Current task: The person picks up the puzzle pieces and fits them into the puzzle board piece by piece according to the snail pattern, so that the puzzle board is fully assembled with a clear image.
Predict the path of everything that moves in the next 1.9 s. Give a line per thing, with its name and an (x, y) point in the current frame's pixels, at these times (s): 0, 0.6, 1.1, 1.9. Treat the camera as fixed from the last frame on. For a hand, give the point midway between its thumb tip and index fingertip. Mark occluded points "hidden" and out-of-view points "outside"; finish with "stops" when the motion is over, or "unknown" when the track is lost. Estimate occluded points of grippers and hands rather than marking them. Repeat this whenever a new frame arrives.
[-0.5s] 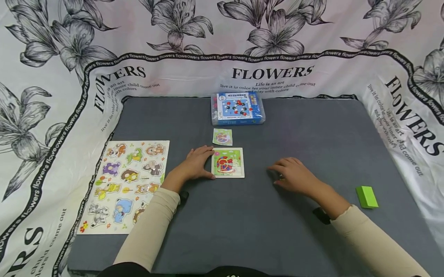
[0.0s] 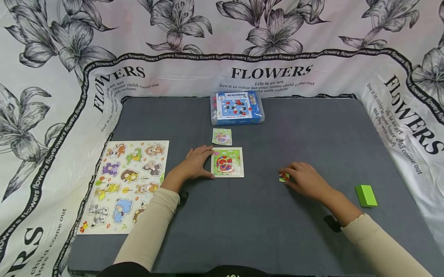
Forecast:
small green puzzle piece: (284, 178) (248, 174) (239, 169) hidden
right hand: (284, 178) (252, 174) (240, 172) (244, 148)

